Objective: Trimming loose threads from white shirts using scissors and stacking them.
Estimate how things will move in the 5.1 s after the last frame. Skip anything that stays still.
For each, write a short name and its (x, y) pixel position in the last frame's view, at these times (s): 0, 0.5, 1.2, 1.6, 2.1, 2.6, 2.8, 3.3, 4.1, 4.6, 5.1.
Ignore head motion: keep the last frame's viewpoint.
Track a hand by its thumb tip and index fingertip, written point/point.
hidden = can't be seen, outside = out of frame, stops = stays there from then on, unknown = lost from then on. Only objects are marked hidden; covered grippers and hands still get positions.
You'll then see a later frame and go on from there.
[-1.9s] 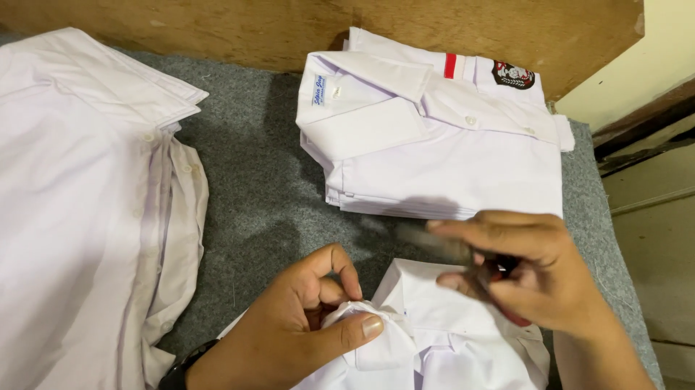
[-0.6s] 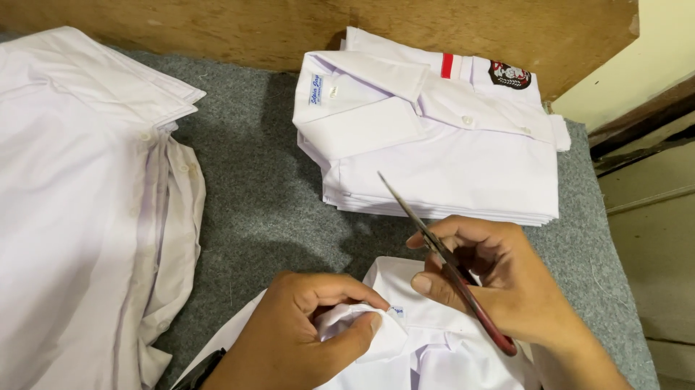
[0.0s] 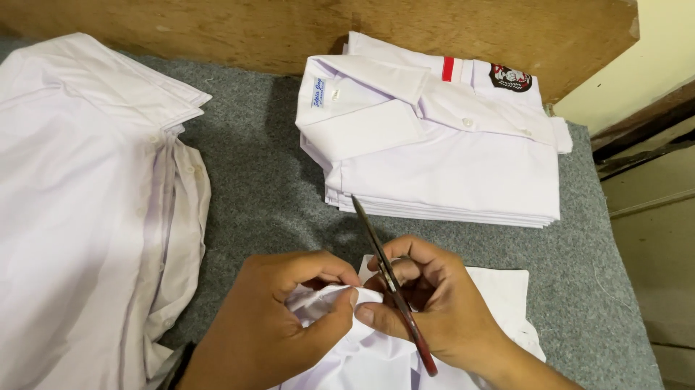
red-handled scissors: (391, 282) (387, 285) (417, 275) (421, 287) (434, 287) (432, 283) (426, 287) (431, 290) (431, 285) (441, 270) (436, 272)
white collared shirt: (396, 352) (390, 355) (389, 353) (391, 355) (389, 352) (392, 356) (391, 356) (389, 359) (386, 359) (389, 367) (392, 355)
left hand: (352, 299)/(359, 294) (355, 292)/(359, 293) (357, 273)/(356, 269) (378, 306)/(371, 287) (365, 290)/(363, 276) (379, 305)/(375, 269) (376, 300)/(375, 283) (375, 294)/(370, 288) (368, 293)/(376, 286) (382, 307)/(389, 305) (365, 290)/(372, 280)
right hand: (357, 314)/(370, 276) (354, 316)/(375, 271) (380, 307)/(405, 252) (378, 306)/(414, 254) (387, 295)/(428, 253) (385, 298)/(416, 235) (382, 300)/(416, 239) (386, 302)/(423, 237) (381, 301)/(429, 260) (394, 308)/(418, 256) (384, 290)/(419, 232)

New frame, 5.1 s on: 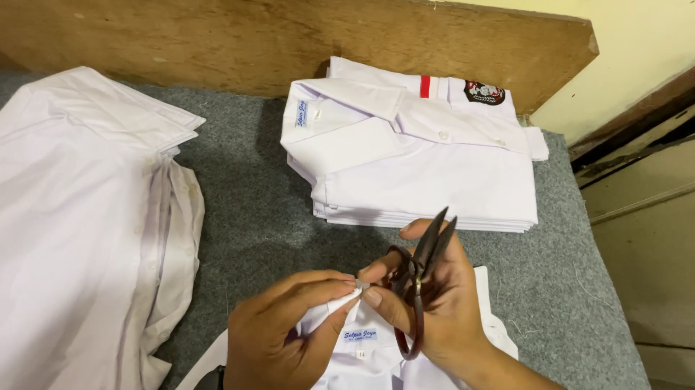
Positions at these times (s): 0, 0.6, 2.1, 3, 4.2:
red-handled scissors: (416, 277) (408, 292) (388, 287) (405, 263) (395, 269)
left hand: (349, 296)/(354, 287) (356, 299)/(354, 290) (332, 289)/(340, 277) (332, 280)/(333, 272) (331, 281)/(333, 265)
right hand: (368, 296)/(399, 241) (368, 302)/(407, 261) (397, 314)/(379, 255) (418, 296)/(399, 231) (419, 297)/(375, 224)

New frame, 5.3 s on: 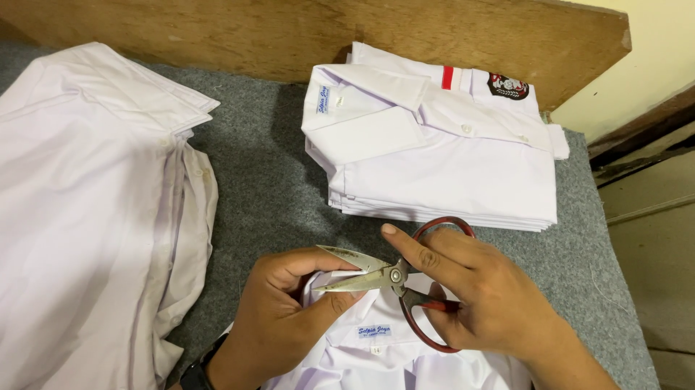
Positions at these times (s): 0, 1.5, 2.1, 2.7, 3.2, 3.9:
red-handled scissors: (400, 278) (404, 277) (399, 276) (399, 274) (408, 269) (413, 253)
right hand: (433, 299)/(391, 230) (435, 291)/(396, 231) (425, 288)/(392, 232) (419, 289)/(395, 234) (416, 281)/(391, 240) (365, 299)/(381, 265)

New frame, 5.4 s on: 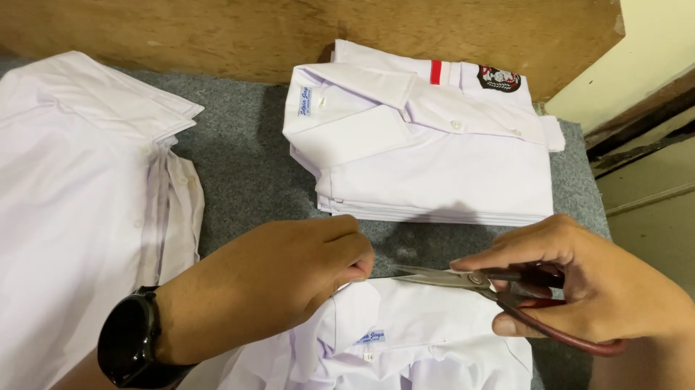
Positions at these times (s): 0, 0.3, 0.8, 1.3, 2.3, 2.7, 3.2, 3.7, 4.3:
red-handled scissors: (492, 285) (467, 289) (455, 285) (449, 275) (418, 250) (404, 245) (397, 246) stops
left hand: (345, 272)/(341, 286) (351, 270)/(354, 277) (361, 271)/(371, 275) (363, 249)/(375, 249) (341, 212)/(346, 226) (328, 211)/(341, 224) (327, 207)/(340, 222) (331, 206)/(338, 223) (339, 214)/(346, 222)
right hand: (487, 326)/(446, 270) (468, 326)/(429, 277) (457, 319)/(423, 270) (453, 303)/(419, 253) (425, 276)/(400, 224) (405, 274)/(385, 222) (398, 278)/(382, 219) (400, 274)/(384, 223) (403, 279)/(384, 225)

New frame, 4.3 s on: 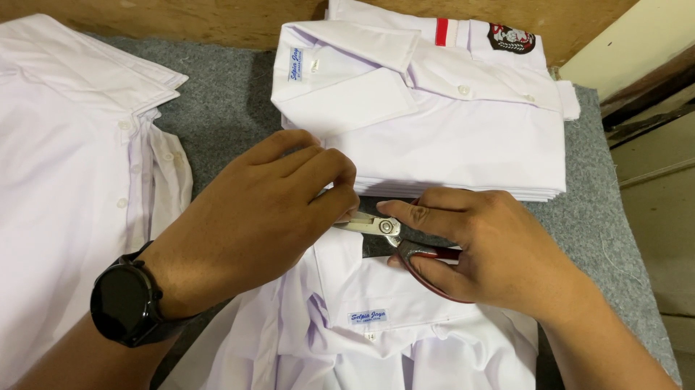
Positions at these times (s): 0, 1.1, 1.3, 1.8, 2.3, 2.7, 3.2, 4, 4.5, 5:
red-handled scissors: (395, 231) (410, 227) (423, 209) (424, 224) (457, 203) (456, 203) (441, 206) (425, 204) stops
white collared shirt: (376, 330) (373, 333) (371, 333) (372, 337) (378, 328) (376, 327) (376, 329) (371, 324) (372, 320) (377, 312)
left hand: (334, 193)/(342, 202) (336, 228)/(312, 171) (328, 262)/(323, 244) (388, 298)/(360, 225) (356, 240)/(379, 214) (376, 237)/(380, 235) (375, 221)/(374, 227) (340, 209)/(363, 175) unknown
right hand: (404, 261)/(384, 205) (411, 258)/(389, 206) (411, 243)/(405, 196) (382, 257)/(400, 222) (410, 238)/(430, 210) (411, 237)/(430, 208) (402, 240)/(417, 207) (395, 235)/(402, 204) stops

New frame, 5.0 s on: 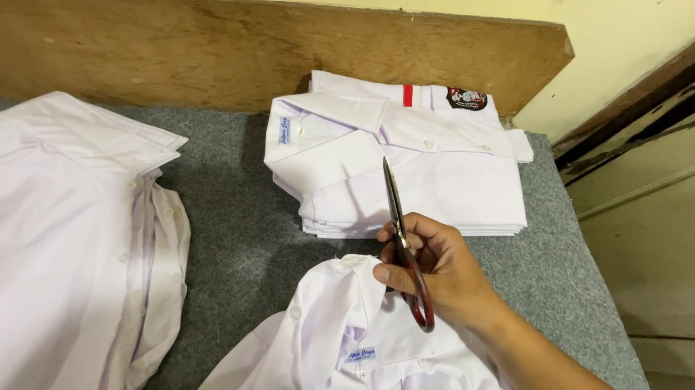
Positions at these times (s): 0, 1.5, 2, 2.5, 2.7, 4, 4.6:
red-handled scissors: (403, 245) (407, 241) (407, 244) (402, 238) (399, 236) (431, 243) (440, 228)
white collared shirt: (364, 347) (372, 334) (383, 339) (399, 351) (408, 356) (381, 367) (381, 367)
right hand: (374, 273)/(378, 246) (376, 264)/(386, 237) (375, 265)/(386, 239) (371, 270)/(385, 235) (375, 273)/(381, 232) (400, 292)/(413, 195) (409, 269)/(425, 185)

